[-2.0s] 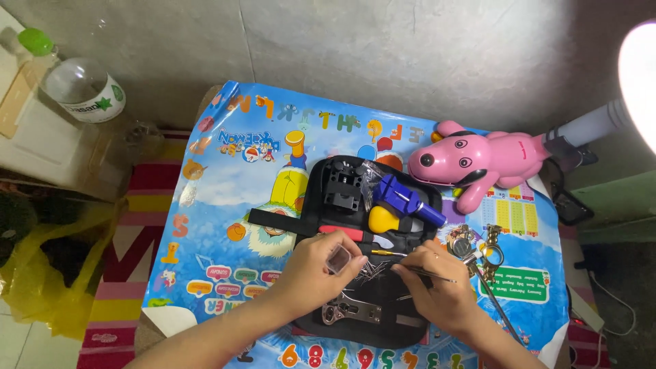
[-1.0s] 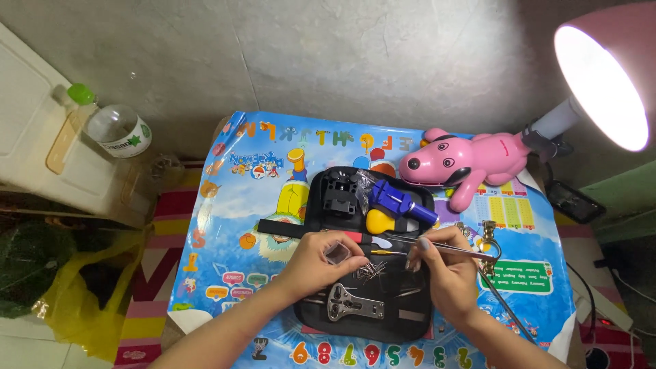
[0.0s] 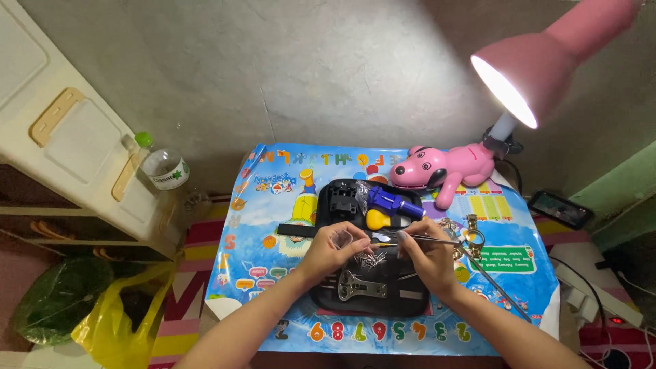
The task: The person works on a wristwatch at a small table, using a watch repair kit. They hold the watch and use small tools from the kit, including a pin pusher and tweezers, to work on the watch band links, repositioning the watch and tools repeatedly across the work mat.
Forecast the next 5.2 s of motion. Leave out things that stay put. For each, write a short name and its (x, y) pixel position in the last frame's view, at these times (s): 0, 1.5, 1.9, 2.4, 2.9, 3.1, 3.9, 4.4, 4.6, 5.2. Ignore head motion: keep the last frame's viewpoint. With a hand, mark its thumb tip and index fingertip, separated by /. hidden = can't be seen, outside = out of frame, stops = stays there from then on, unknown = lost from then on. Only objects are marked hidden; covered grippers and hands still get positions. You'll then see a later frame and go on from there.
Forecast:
small clear plastic container: (341, 239) (335, 219) (337, 221) (342, 227) (361, 247) (353, 238) (340, 231) stops
metal tweezers: (420, 239) (379, 262) (378, 269) (407, 266) (411, 268) (411, 249) (402, 241) (402, 247) (404, 246) (404, 242)
left hand: (372, 242)/(372, 242) (354, 228)/(351, 219) (355, 230)/(351, 219) (359, 234)/(355, 225) (371, 260)/(371, 248) (367, 253)/(365, 243) (363, 240)/(359, 233) stops
right hand: (402, 234)/(401, 235) (363, 267)/(364, 256) (363, 270)/(363, 263) (385, 259)/(389, 259) (385, 261)/(390, 260) (391, 251)/(393, 246) (385, 248)/(387, 248) (387, 251)/(389, 251) stops

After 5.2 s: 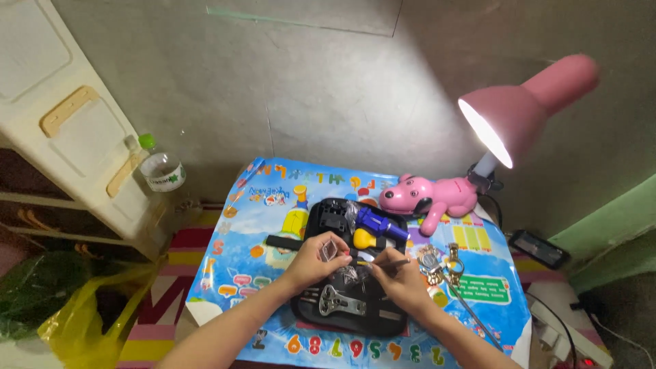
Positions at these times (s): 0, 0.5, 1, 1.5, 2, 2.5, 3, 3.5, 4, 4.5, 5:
metal tweezers: (385, 263) (385, 263) (390, 255) (397, 251) (398, 254) (391, 263) (394, 261) (403, 256) (370, 282) stops
left hand: (348, 258)/(345, 252) (344, 258)/(343, 248) (343, 257)/(342, 248) (346, 259)/(345, 250) (348, 266)/(345, 263) (344, 261)/(342, 257) (347, 270)/(345, 265) (344, 266)/(343, 259) (337, 254)/(336, 253) (335, 256)/(332, 251) (344, 263)/(342, 262)
right hand: (370, 268)/(374, 268) (371, 269)/(370, 267) (373, 264)/(373, 265) (377, 262)/(380, 263) (379, 258)/(382, 254) (370, 268)/(373, 269) (377, 260)/(380, 260) (378, 254)/(380, 252) (351, 288)/(345, 258) outside unknown

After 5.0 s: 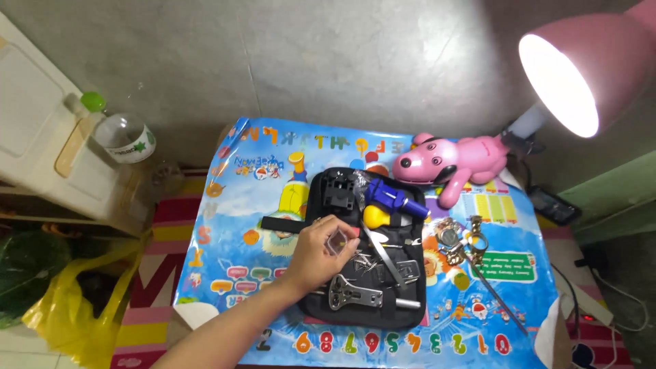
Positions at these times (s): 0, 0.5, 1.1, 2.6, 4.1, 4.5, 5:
small clear plastic container: (336, 241) (337, 249) (337, 249) (330, 239) (337, 245) (342, 253) (342, 253)
metal tweezers: (384, 256) (384, 256) (372, 232) (411, 220) (407, 238) (405, 242) (404, 243)
left hand: (356, 240)/(354, 239) (358, 251)/(356, 249) (360, 260)/(354, 251) (355, 247)/(351, 242) (362, 253)/(359, 250) (365, 263)/(364, 254) (365, 262)/(364, 256)

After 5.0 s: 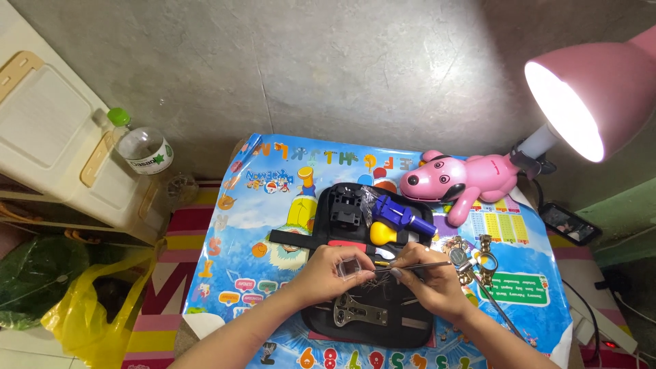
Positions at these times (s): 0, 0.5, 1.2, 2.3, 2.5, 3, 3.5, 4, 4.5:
small clear plastic container: (348, 268) (345, 260) (344, 255) (339, 249) (340, 249) (340, 249) (349, 269) (336, 246) (338, 247)
metal tweezers: (415, 266) (422, 261) (424, 249) (410, 258) (405, 259) (416, 253) (414, 259) (413, 249) (403, 255)
left hand: (371, 279)/(370, 272) (368, 271)/(368, 267) (369, 269)/(363, 265) (365, 256)/(357, 258) (365, 256)/(357, 258) (365, 257)/(358, 259) (371, 284)/(366, 275) (361, 256)/(358, 254) (362, 257)/(359, 255)
right hand: (395, 275)/(395, 272) (403, 269)/(402, 266) (409, 253)/(405, 243) (393, 267)/(390, 263) (390, 270)/(386, 267) (398, 261)/(394, 258) (395, 266)/(393, 260) (398, 254)/(395, 253) (389, 264)/(384, 263)

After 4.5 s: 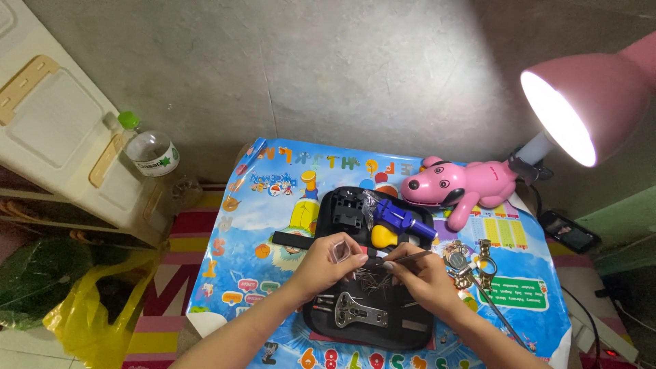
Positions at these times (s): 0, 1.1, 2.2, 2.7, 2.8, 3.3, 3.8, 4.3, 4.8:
small clear plastic container: (340, 251) (340, 251) (341, 253) (341, 254) (341, 254) (349, 266) (348, 262) (340, 254) (340, 255)
metal tweezers: (404, 259) (416, 257) (411, 261) (412, 262) (412, 262) (427, 253) (424, 250) (406, 262) (407, 265)
left hand: (364, 261)/(361, 259) (364, 263)/(360, 261) (365, 264)/(359, 263) (365, 264)/(360, 263) (365, 264)/(360, 263) (370, 278)/(364, 275) (370, 274)/(363, 271) (365, 264)/(359, 263) (366, 264)/(360, 264)
right hand: (390, 269)/(385, 267) (397, 264)/(394, 264) (397, 271)/(394, 269) (399, 272)/(396, 270) (401, 272)/(397, 269) (420, 258)/(417, 257) (412, 254)/(410, 251) (393, 272)/(390, 269) (394, 275)/(392, 274)

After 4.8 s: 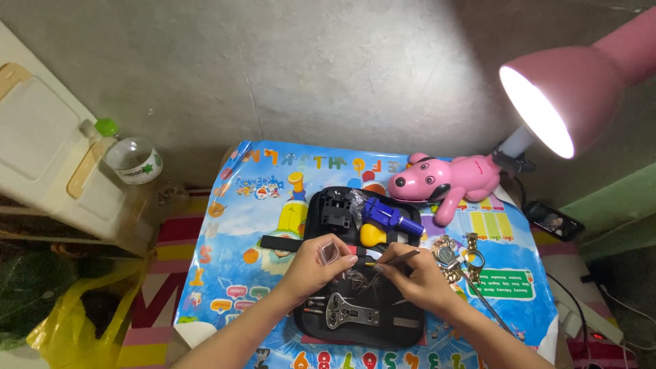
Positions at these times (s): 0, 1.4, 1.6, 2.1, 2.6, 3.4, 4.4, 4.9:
metal tweezers: (395, 260) (402, 247) (402, 248) (417, 245) (409, 259) (408, 262) (421, 255) (414, 251)
left hand: (354, 261)/(348, 261) (352, 266)/(350, 266) (354, 270)/(350, 271) (350, 278)/(337, 266) (348, 264)/(329, 263) (351, 268)/(335, 269) stops
right hand: (382, 270)/(380, 270) (395, 248)/(394, 246) (395, 249)/(394, 246) (404, 246)/(403, 242) (393, 260)/(393, 257) (392, 261)/(394, 256) (400, 256)/(410, 241) (396, 257)/(404, 243)

